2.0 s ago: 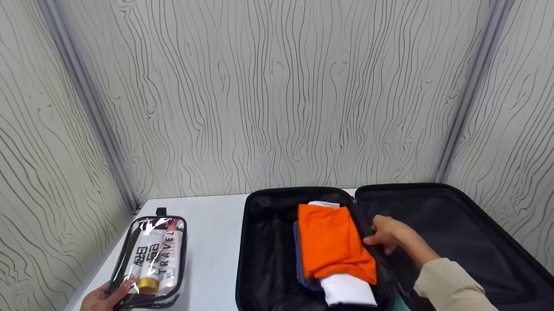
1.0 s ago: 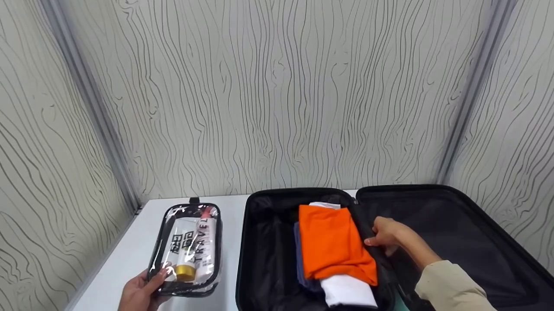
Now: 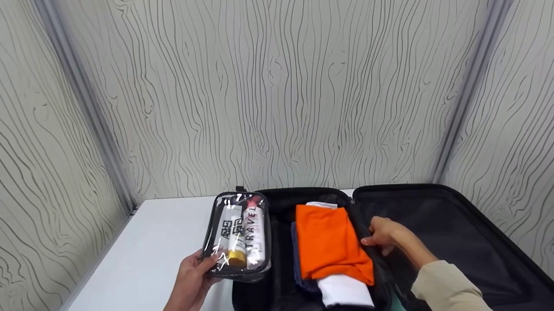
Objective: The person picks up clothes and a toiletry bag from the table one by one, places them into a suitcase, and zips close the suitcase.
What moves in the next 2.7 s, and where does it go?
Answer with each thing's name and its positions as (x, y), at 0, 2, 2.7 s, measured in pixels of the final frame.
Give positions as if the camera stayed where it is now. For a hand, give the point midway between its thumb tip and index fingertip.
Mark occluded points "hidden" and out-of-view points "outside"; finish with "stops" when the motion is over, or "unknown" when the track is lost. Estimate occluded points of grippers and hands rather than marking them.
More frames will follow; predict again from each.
clear travel toiletry bag: (239, 235) hidden (276, 255)

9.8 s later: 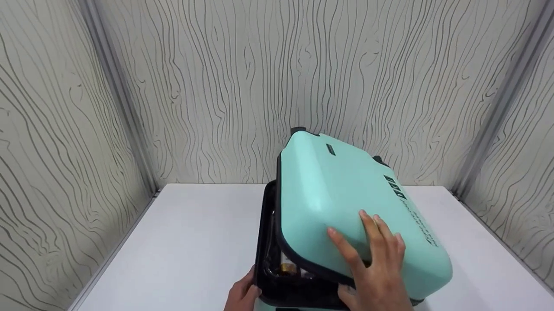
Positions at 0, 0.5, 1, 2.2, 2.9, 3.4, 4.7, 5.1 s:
mint green hard-shell suitcase: (350, 226) (341, 230) (335, 233) (334, 233) (336, 232) (335, 232) (332, 233) (329, 231)
left hand: (266, 284) (268, 282) (263, 274) (275, 279) (284, 278) (280, 278) (280, 280) (274, 275)
right hand: (345, 266) (298, 279) (281, 293) (424, 261) unknown

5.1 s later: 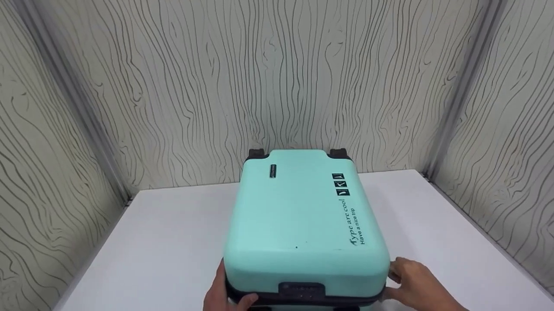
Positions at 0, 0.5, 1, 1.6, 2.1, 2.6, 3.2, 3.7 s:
left hand: (252, 277) (250, 275) (250, 278) (253, 282) (253, 284) (255, 287) (254, 287) (258, 291)
right hand: (384, 294) (380, 298) (391, 303) (379, 304) outside outside outside outside

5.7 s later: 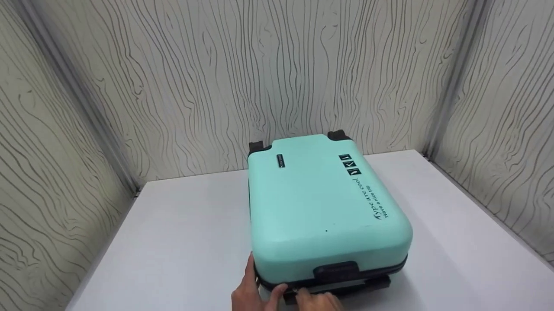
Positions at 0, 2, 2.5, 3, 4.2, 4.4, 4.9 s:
mint green hard-shell suitcase: (322, 212) (317, 213) (311, 213) (311, 213) (306, 210) stops
right hand: outside (404, 203) (410, 218) unknown

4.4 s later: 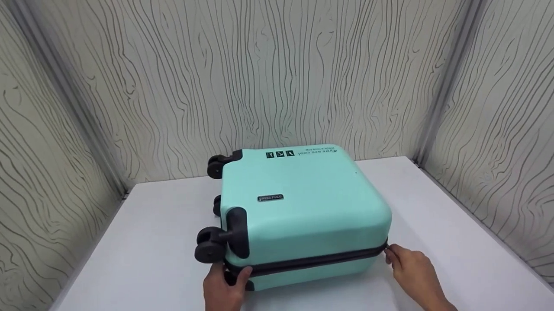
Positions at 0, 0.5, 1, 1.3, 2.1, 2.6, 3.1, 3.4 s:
right hand: (392, 263) (391, 260) (384, 264) (385, 268) (387, 272) (362, 281) (355, 283) (346, 285)

